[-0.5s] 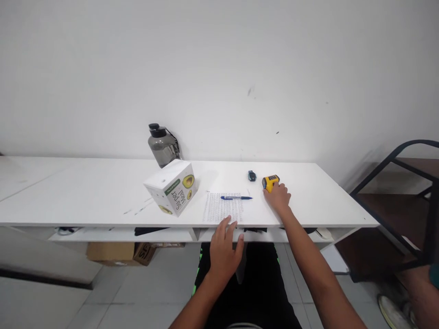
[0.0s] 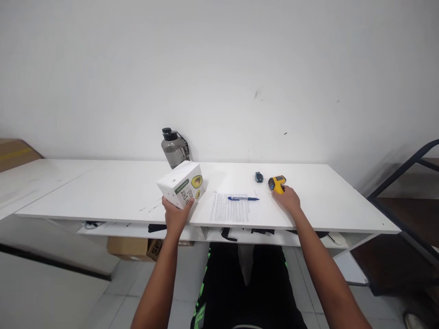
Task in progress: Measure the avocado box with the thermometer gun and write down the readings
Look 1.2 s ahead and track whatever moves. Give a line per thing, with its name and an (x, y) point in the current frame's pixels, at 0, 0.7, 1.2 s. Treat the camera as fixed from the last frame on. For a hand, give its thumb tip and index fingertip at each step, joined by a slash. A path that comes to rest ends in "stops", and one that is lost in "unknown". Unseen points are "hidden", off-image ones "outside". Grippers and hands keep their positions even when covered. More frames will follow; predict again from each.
white avocado box: (181, 185) (214, 211) (227, 220)
yellow thermometer gun: (278, 185) (274, 215) (258, 238)
left hand: (193, 199)/(166, 193) (209, 222)/(195, 208) (223, 235)/(207, 214)
right hand: (273, 191)/(280, 188) (276, 238)/(270, 219) (266, 268)/(255, 241)

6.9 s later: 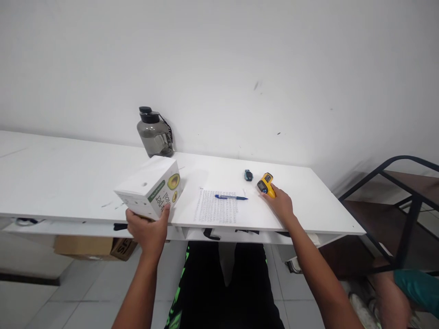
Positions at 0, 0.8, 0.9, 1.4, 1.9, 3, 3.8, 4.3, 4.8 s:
yellow thermometer gun: (267, 186) (265, 189) (268, 190) (270, 194) stops
blue pen: (231, 197) (231, 197) (231, 197) (255, 205) stops
left hand: (170, 207)/(134, 205) (169, 201)/(128, 201) (180, 208)/(145, 206) (239, 233)/(236, 219) (239, 228)/(236, 219) stops
right hand: (262, 193)/(270, 185) (261, 195)/(269, 184) (254, 195)/(257, 186) (244, 196)/(244, 192) (239, 203)/(242, 210) stops

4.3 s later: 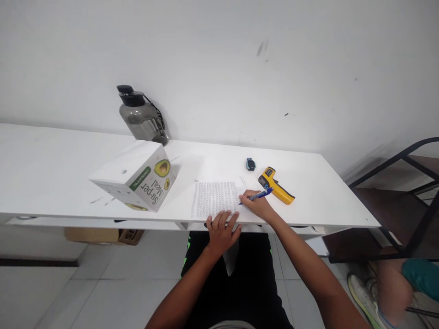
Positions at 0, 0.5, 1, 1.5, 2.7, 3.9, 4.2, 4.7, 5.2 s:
blue pen: (257, 196) (257, 196) (260, 197) (259, 201) (234, 191) (234, 194) stops
right hand: (240, 196)/(244, 203) (241, 196)/(246, 204) (242, 192)/(243, 198) (244, 190)/(243, 186) (246, 190)/(244, 183) (246, 193)/(242, 186) stops

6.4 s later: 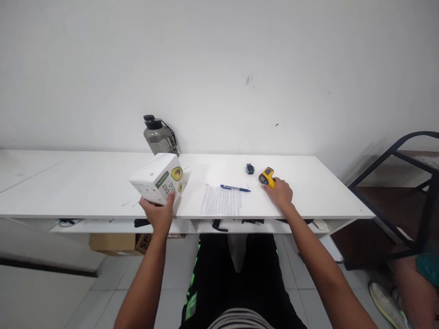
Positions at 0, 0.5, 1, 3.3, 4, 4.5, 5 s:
white avocado box: (158, 178) (199, 212) (209, 220) (140, 187) stops
yellow thermometer gun: (268, 178) (256, 215) (248, 237) (278, 186) stops
left hand: (174, 193)/(149, 192) (197, 230)/(182, 219) (208, 240)/(190, 221) (158, 207)/(124, 205) stops
right hand: (265, 183)/(274, 180) (257, 228)/(254, 218) (256, 248)/(248, 230) (272, 197)/(277, 188) (272, 196)/(275, 187) stops

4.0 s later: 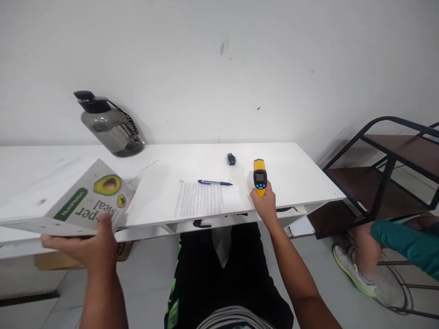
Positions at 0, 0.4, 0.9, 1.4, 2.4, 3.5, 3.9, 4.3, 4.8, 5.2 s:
white avocado box: (74, 198) (75, 198) (73, 198) (74, 199) (91, 185) stops
yellow thermometer gun: (260, 177) (260, 177) (259, 176) (254, 175) (246, 173) (248, 177) stops
blue pen: (215, 183) (215, 183) (215, 183) (215, 183) (215, 183) (219, 171) (231, 195) (231, 191) stops
left hand: (113, 218)/(55, 223) (113, 219)/(51, 226) (113, 219)/(51, 226) (114, 218)/(54, 226) (135, 207)/(80, 212) (209, 216)/(212, 208) stops

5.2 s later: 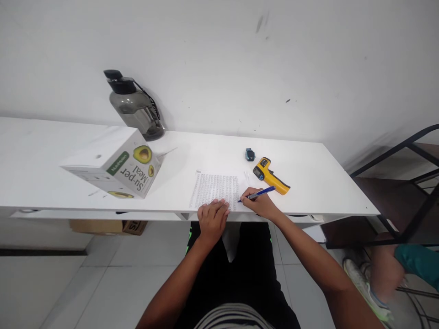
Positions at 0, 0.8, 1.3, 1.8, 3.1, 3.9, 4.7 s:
left hand: (226, 210)/(228, 204) (226, 209)/(228, 205) (226, 210)/(228, 205) (226, 210)/(228, 205) (226, 210)/(229, 205) (226, 211)/(229, 206) (195, 209)/(182, 200)
right hand: (242, 198)/(243, 201) (242, 198)/(244, 201) (242, 197)/(244, 201) (242, 198)/(245, 202) (243, 195)/(245, 199) (244, 194)/(245, 197) (246, 191)/(245, 192)

